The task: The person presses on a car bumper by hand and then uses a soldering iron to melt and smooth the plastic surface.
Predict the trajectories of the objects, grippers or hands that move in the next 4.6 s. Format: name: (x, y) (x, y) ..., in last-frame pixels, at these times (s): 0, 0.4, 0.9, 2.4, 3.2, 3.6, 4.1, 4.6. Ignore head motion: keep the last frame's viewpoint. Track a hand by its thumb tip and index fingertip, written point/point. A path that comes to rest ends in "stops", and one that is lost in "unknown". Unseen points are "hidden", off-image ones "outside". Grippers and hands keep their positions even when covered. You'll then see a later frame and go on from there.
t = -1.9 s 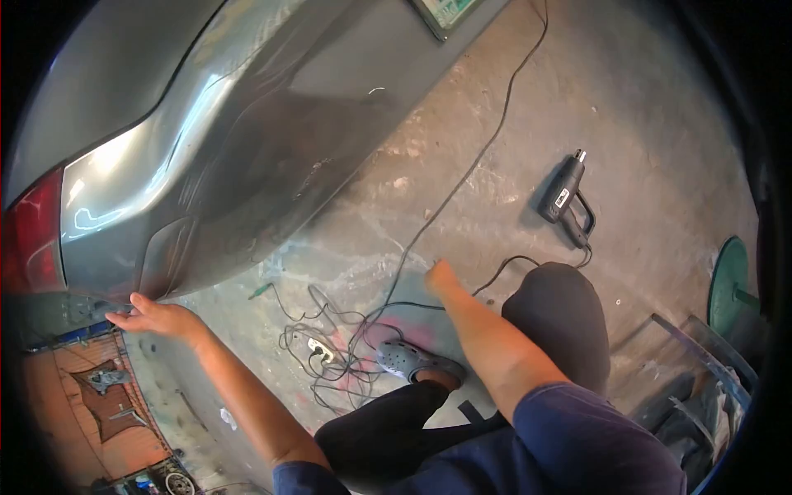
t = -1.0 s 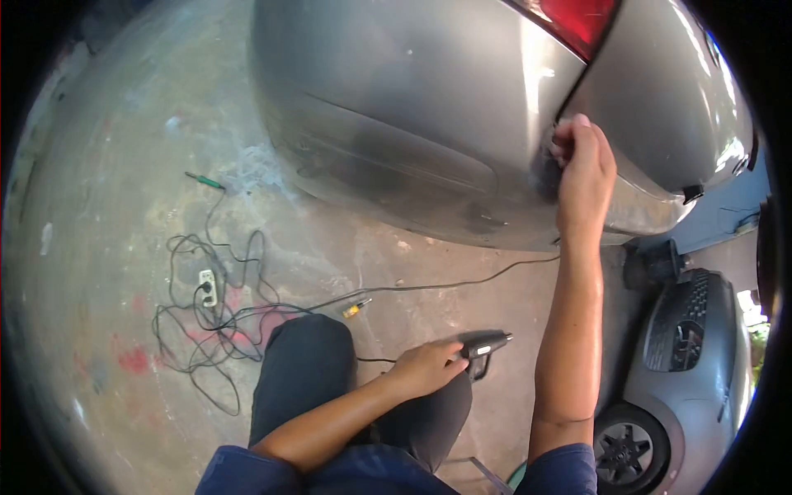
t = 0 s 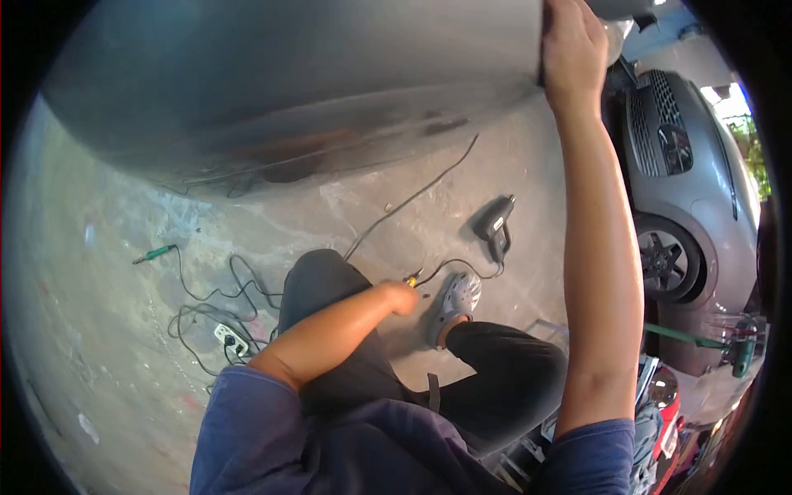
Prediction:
green-handled soldering iron: (153, 254) (153, 254) (153, 254) (222, 260) (492, 207) (501, 216) (537, 212) (506, 206)
small yellow screwdriver: (412, 281) (414, 279) hidden (507, 210) stops
left hand: (400, 309)/(399, 308) (415, 291)/(415, 282) (365, 234)/(362, 233) (236, 293)/(234, 288) (469, 228)/(464, 215) (611, 91)/(625, 90) (603, 86)/(608, 76) (608, 86)/(609, 74)
right hand: outside/(535, 7) outside/(535, 7) (563, 1)/outside (564, 10)/(551, 8) (484, 210)/(476, 204) (502, 226)/(494, 221) (529, 220)/(521, 214) (510, 219)/(499, 223)

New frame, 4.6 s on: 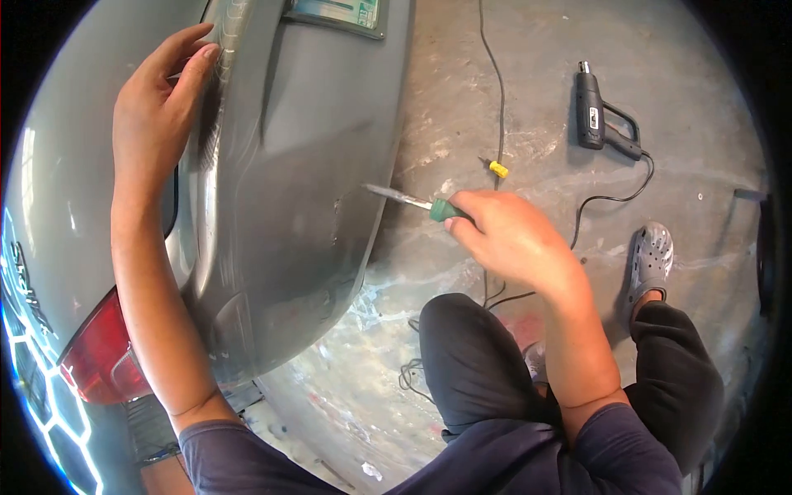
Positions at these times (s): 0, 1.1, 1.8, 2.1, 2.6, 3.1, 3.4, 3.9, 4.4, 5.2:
green-handled soldering iron: (439, 209) (418, 218) (417, 216) stops
right hand: (456, 221)/(466, 224) (438, 229)/(449, 225) (441, 234)/(444, 223) (442, 234)/(448, 221) (441, 231)/(447, 220) (450, 220)/(446, 214) stops

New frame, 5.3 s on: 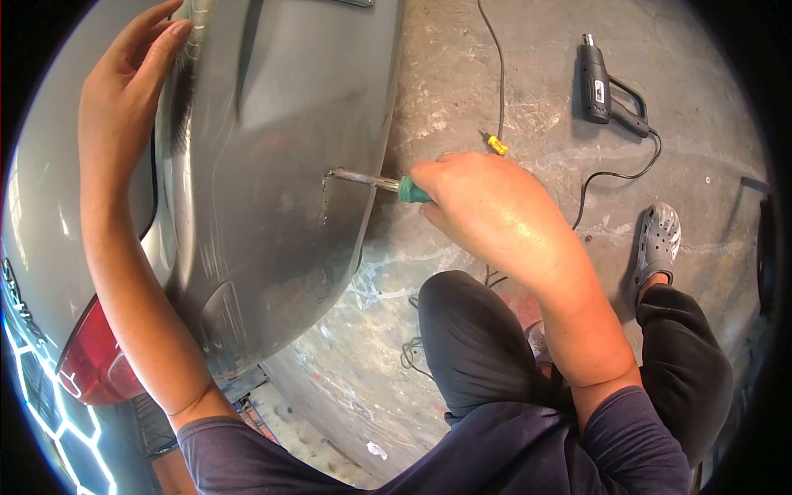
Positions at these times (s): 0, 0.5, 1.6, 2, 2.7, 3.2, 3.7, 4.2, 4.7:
green-handled soldering iron: (407, 188) (405, 192) (416, 193) (415, 190) (413, 189) (411, 188) (410, 188) (407, 188) (456, 187)
right hand: (444, 196)/(441, 189) (438, 205)/(439, 196) (438, 212)/(452, 202) (430, 207)/(447, 197) (429, 203)/(446, 196) (428, 202)/(442, 196) (427, 202)/(443, 193) (426, 201)/(438, 193) (469, 203)/(487, 196)

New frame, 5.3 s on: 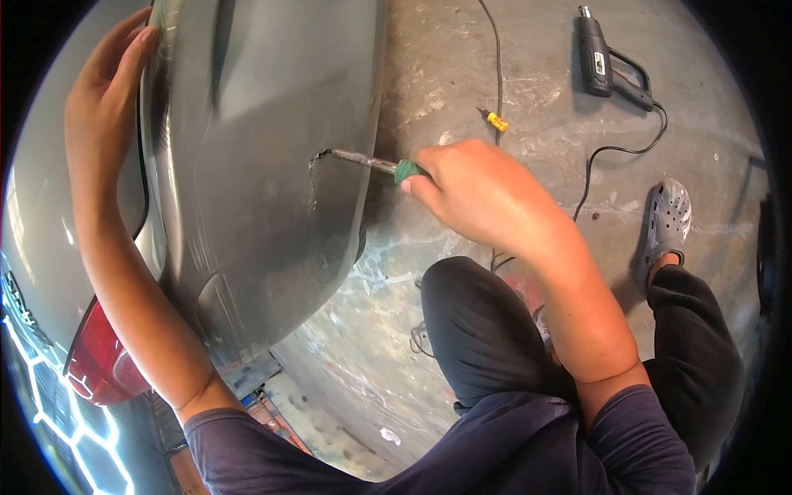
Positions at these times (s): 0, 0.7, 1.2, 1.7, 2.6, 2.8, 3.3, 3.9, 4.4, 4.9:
green-handled soldering iron: (405, 172) (403, 165) (401, 162) (400, 162) (397, 162) (395, 164) (452, 157) (402, 181) (391, 180) (398, 179)
left hand: (137, 45)/(140, 19) (139, 46)/(140, 20) (142, 44)/(143, 17) (139, 46)/(140, 19) (139, 47)/(140, 19) (139, 46)/(140, 19) (145, 36)/(146, 13) (144, 41)/(145, 17) (157, 25)/(151, 9) (159, 18)/(150, 9)

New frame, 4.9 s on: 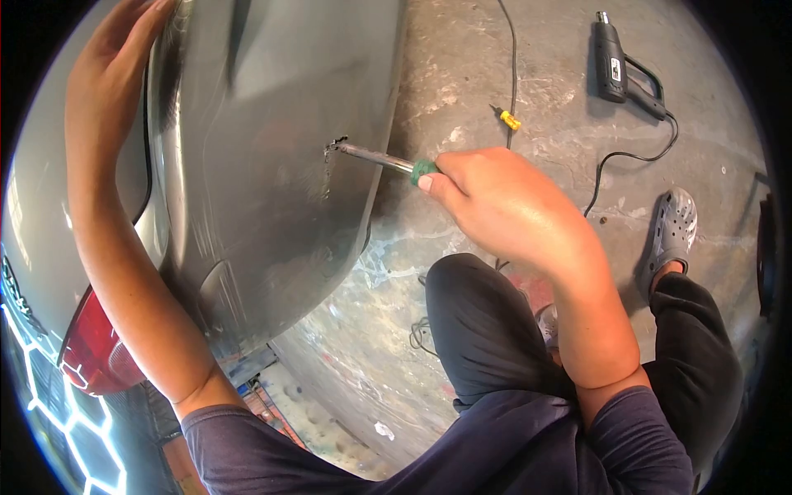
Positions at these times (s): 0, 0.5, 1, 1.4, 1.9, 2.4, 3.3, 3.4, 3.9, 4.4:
right hand: (431, 178)/(457, 194) (422, 175)/(452, 188) (418, 171)/(451, 185) (418, 168)/(450, 183) (415, 170)/(448, 184) (419, 172)/(450, 185) (431, 187)/(456, 196) (425, 187)/(454, 192) (420, 186)/(449, 189) (416, 185)/(446, 192)

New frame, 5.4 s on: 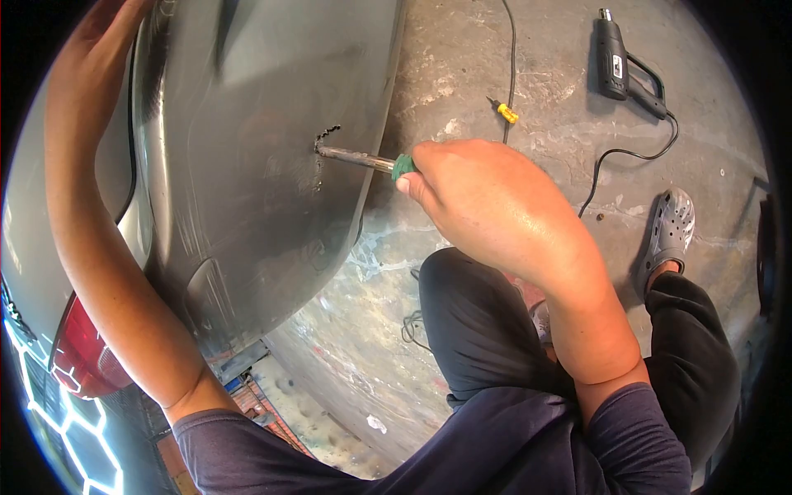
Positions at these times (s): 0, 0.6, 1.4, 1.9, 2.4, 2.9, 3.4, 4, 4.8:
green-handled soldering iron: (401, 167) (398, 169) (395, 170) (521, 116) (419, 182) (407, 196) hidden hidden hidden

